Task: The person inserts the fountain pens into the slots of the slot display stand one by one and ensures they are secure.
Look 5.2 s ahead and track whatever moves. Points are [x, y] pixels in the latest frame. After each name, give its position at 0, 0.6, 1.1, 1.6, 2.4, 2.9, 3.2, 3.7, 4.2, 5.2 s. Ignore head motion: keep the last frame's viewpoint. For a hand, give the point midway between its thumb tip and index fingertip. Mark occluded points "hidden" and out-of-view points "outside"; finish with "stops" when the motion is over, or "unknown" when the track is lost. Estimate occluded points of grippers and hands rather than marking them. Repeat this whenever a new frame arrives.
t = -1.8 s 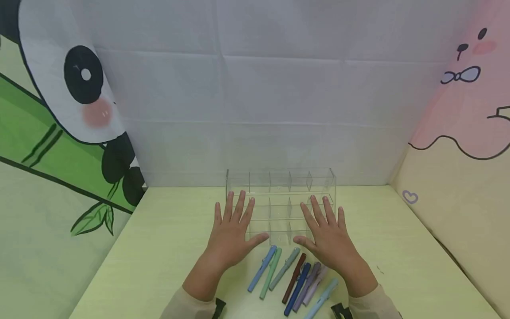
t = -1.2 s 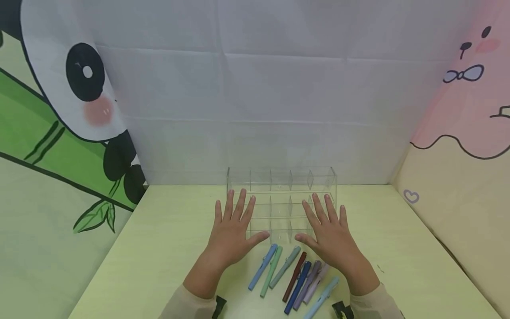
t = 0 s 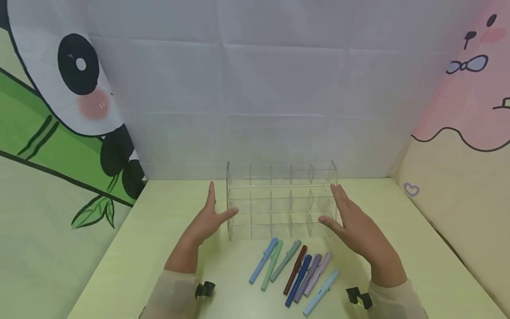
pale lavender fountain pen: [318, 274] [318, 274] [318, 274] [317, 273] [317, 271] [317, 265] [316, 260] [314, 242] [313, 220] [289, 166]
left hand: [217, 194] [222, 196] [223, 197] [223, 197] stops
right hand: [318, 201] [318, 239] [319, 254] [322, 257] [320, 245] [316, 241] [313, 237] [313, 220] [317, 203] [292, 145]

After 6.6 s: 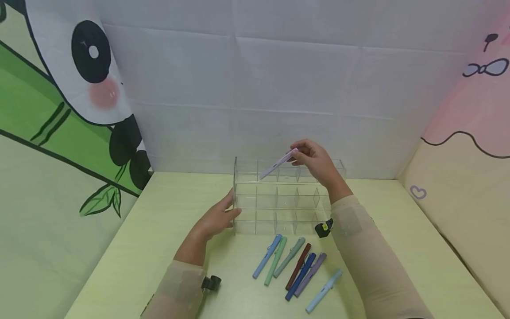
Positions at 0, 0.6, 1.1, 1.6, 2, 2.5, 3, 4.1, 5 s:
pale sky-blue fountain pen: [324, 291] [324, 291] [324, 291] [324, 291] [324, 291] [324, 291] [324, 291] [327, 285] [333, 242]
right hand: [284, 151] [282, 156] [283, 158] [282, 158] [283, 154] [319, 168] [321, 230] [333, 271] [323, 230]

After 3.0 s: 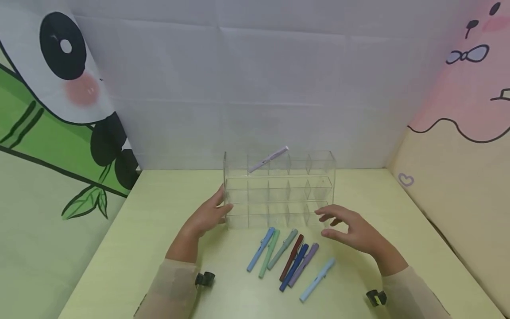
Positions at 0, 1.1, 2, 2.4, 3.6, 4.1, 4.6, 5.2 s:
pale sky-blue fountain pen: [318, 280] [319, 275] [324, 233] [322, 232] [316, 185] [312, 172] [307, 154] [303, 144]
right hand: [312, 222] [325, 261] [313, 221] [312, 217] [324, 168] [313, 150] [305, 130] [307, 124]

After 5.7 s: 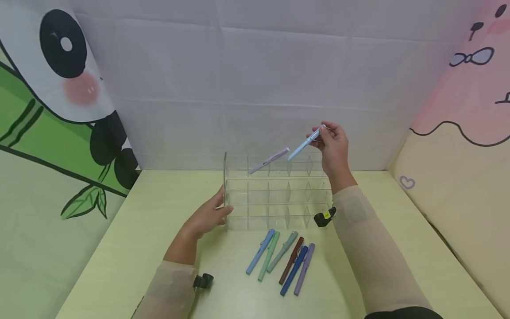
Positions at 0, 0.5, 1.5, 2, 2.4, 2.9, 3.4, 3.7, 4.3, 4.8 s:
pale sky-blue fountain pen: [307, 143] [304, 144] [290, 157] stops
right hand: [314, 125] [309, 128] [294, 139] [294, 144] [293, 146] [295, 140] [335, 143] [325, 182] [303, 244] [306, 250]

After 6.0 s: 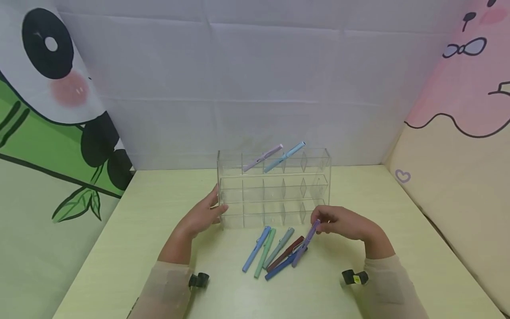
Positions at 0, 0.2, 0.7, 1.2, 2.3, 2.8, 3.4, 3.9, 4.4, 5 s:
purple fountain pen: [307, 243] [311, 235] [312, 219] [309, 217] [319, 143] [317, 140] [316, 141] [310, 147] [305, 153] [306, 158]
right hand: [307, 226] [307, 217] [306, 212] [302, 205] [322, 123] [319, 120] [320, 122] [313, 128] [309, 135] [311, 146]

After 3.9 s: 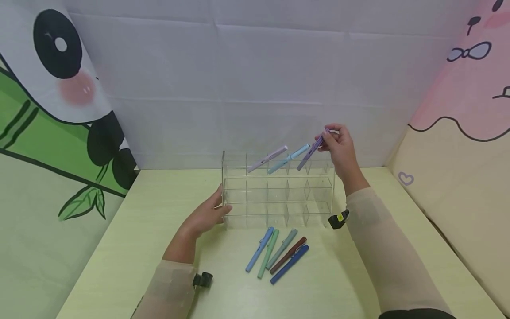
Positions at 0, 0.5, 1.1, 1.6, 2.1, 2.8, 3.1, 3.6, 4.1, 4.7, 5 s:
purple fountain pen: [314, 149] [309, 155] [310, 160] stops
dark blue fountain pen: [290, 264] [290, 264] [290, 264] [290, 264] [290, 264] [290, 264] [290, 264] [290, 266] [289, 262] [294, 253] [299, 245]
right hand: [317, 130] [313, 137] [315, 148] [317, 150] [338, 156] [304, 218] [298, 242] [297, 251] [302, 251] [305, 245] [303, 232]

